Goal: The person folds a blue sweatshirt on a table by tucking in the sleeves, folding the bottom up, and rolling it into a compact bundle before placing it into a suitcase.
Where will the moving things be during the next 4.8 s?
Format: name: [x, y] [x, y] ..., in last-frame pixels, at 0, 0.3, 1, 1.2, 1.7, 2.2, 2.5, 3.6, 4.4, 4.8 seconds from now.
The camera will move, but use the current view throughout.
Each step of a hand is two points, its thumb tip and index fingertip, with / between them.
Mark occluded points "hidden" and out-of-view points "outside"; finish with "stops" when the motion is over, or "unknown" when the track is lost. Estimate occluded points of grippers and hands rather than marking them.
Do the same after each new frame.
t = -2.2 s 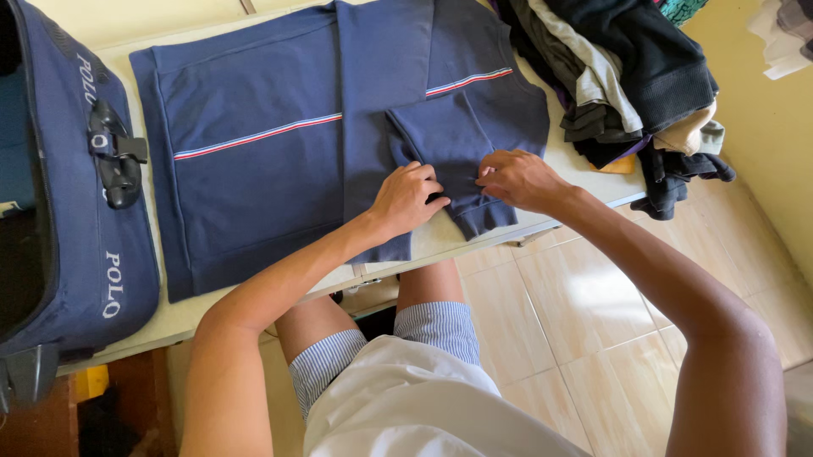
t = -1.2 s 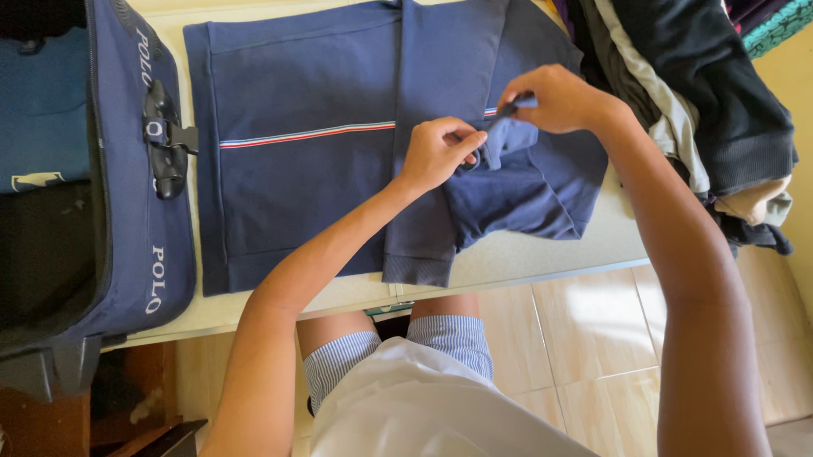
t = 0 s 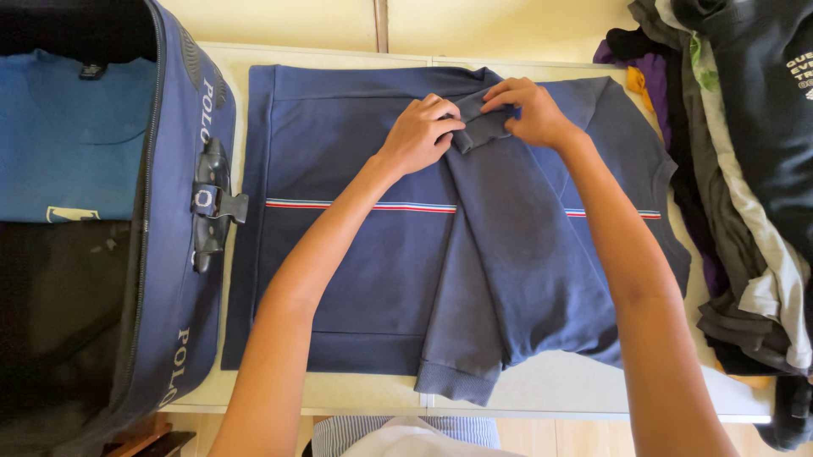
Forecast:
navy blue sweatshirt: [451, 216] [455, 213] [456, 210] [462, 211] [462, 211] [470, 218] [474, 224] [480, 238] [476, 242] [472, 218]
left hand: [450, 136]/[460, 129] [439, 92]/[438, 79] [436, 110]/[425, 90] [439, 144]/[430, 128] [491, 254]/[486, 240] [516, 336]/[511, 317] [523, 355]/[516, 329] [515, 387]/[530, 383] [537, 361]/[531, 355] [530, 335]/[518, 280]
right hand: [511, 126]/[486, 111] [498, 95]/[494, 84] [503, 113]/[512, 98] [535, 144]/[538, 132] [568, 225]/[579, 211] [599, 281]/[612, 262] [618, 314]/[633, 292] [659, 383]/[659, 368] [655, 389]/[662, 390] [546, 329]/[548, 291]

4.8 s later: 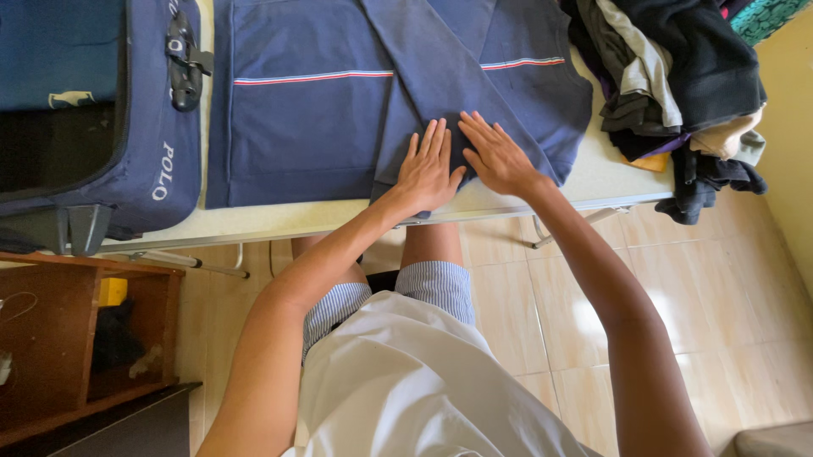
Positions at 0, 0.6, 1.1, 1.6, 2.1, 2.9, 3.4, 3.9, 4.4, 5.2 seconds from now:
left hand: [462, 171]/[444, 129] [461, 172]/[445, 131] [460, 171]/[445, 131] [465, 172]/[449, 131] [438, 133]/[426, 90] [432, 135]/[410, 86] [431, 131]/[412, 87] [409, 91]/[392, 49] [405, 91]/[384, 54] [391, 51]/[375, 25]
right hand: [468, 153]/[464, 122] [538, 166]/[541, 136] [476, 155]/[475, 122] [522, 162]/[530, 130] [520, 143]/[524, 115] [437, 142]/[431, 110] [460, 108]/[472, 69] [423, 96]/[418, 68] [416, 74]/[423, 37] [408, 59]/[411, 30]

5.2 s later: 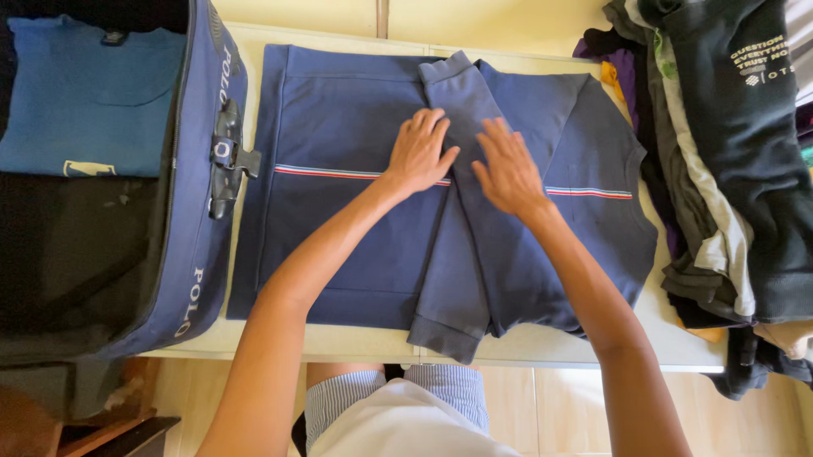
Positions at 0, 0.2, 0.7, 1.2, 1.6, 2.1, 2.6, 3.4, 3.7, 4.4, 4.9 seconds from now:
left hand: [458, 151]/[446, 121] [448, 137]/[433, 98] [448, 140]/[431, 101] [450, 141]/[433, 100] [448, 142]/[432, 102] [443, 144]/[427, 103] [443, 140]/[427, 100] [477, 178]/[465, 133] [475, 173]/[463, 133] [473, 178]/[461, 139] [453, 239]/[442, 192]
right hand: [475, 165]/[484, 134] [457, 170]/[454, 137] [483, 143]/[494, 107] [447, 113]/[441, 83] [450, 90]/[457, 59] [469, 123]/[475, 91] [505, 146]/[516, 115] [513, 145]/[521, 116] [503, 158]/[510, 126] [527, 212]/[540, 178] [525, 246]/[541, 208]

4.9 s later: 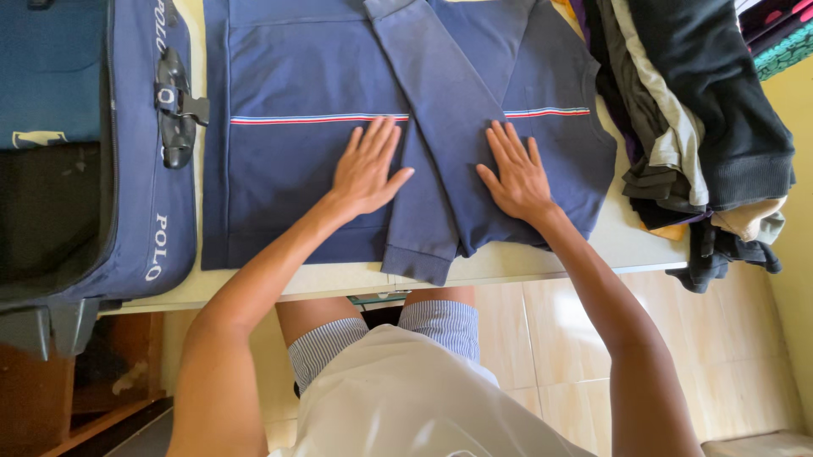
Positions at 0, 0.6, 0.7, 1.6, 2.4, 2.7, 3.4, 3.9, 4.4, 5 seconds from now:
navy blue sweatshirt: [409, 127] [409, 127] [409, 127] [409, 127] [409, 127] [409, 127] [402, 108] [402, 114] [397, 110] [403, 112]
left hand: [410, 170]/[393, 125] [322, 125]/[299, 88] [325, 118]/[302, 80] [323, 101]/[299, 66] [300, 71]/[281, 50] [286, 21]/[275, 3] outside outside [256, 2]/outside [249, 33]/[253, 28]
right hand: [480, 168]/[492, 129] [483, 120]/[505, 86] [466, 110]/[488, 76] [457, 92]/[479, 59] [479, 69]/[486, 54] [479, 26]/[482, 9] outside outside [481, 8]/outside [499, 30]/[493, 19]

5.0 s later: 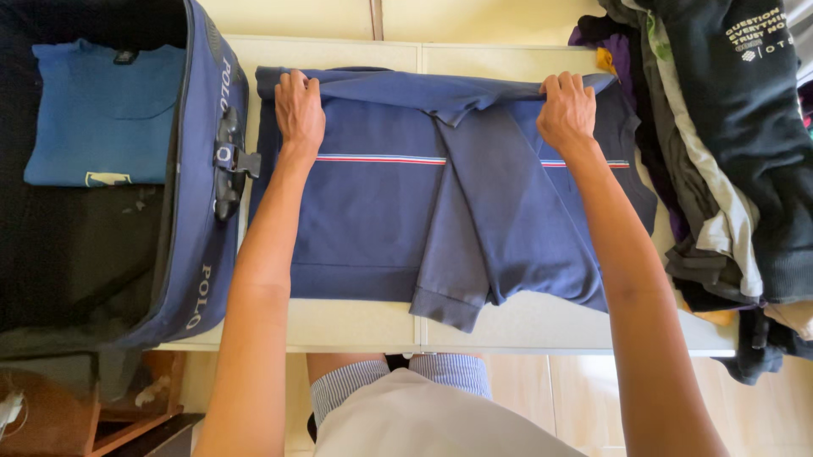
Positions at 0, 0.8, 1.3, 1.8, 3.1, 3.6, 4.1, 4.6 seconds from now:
navy blue sweatshirt: [448, 178] [449, 192] [454, 196] [444, 196] stops
left hand: [309, 93]/[313, 90] [308, 146]/[310, 133] [310, 149]/[312, 144] [323, 134]/[317, 116] [340, 144]/[314, 105] [520, 142]/[515, 98] [492, 146]/[485, 100] [344, 133]/[319, 95]
right hand: [548, 103]/[543, 93] [568, 151]/[560, 140] [562, 170]/[561, 155] [552, 137]/[559, 129] [572, 128]/[615, 99] [572, 129]/[617, 99] [575, 131]/[620, 100] [579, 131]/[623, 100]

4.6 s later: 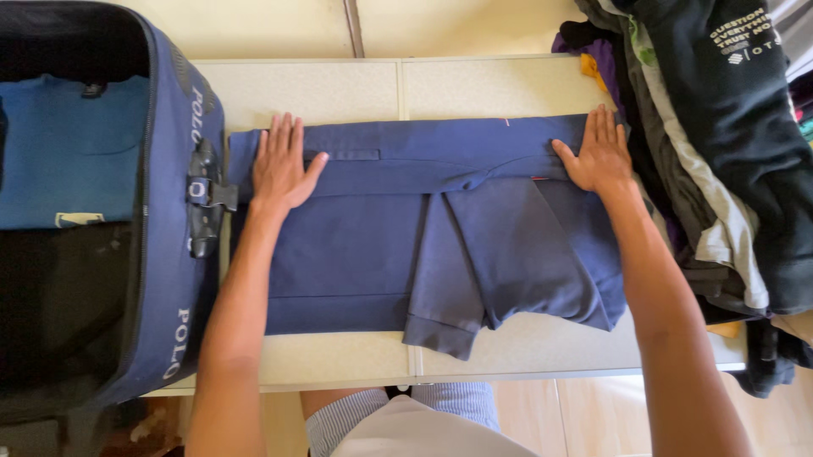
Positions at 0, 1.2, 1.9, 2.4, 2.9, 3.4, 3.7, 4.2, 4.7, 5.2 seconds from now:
left hand: [324, 153]/[297, 116] [327, 156]/[294, 119] [338, 156]/[315, 114] [430, 204]/[413, 159] [325, 192]/[298, 160] [312, 163]/[287, 130] [315, 165]/[287, 131] [315, 166]/[287, 132] [322, 157]/[286, 129] [502, 166]/[491, 121]
right hand: [557, 140]/[599, 108] [468, 150]/[493, 109] [540, 152]/[562, 127] [471, 185]/[490, 143] [550, 176]/[584, 145] [466, 135]/[480, 118] [417, 156]/[422, 115] [516, 142]/[542, 102] [540, 141]/[578, 106] [542, 141]/[580, 106]

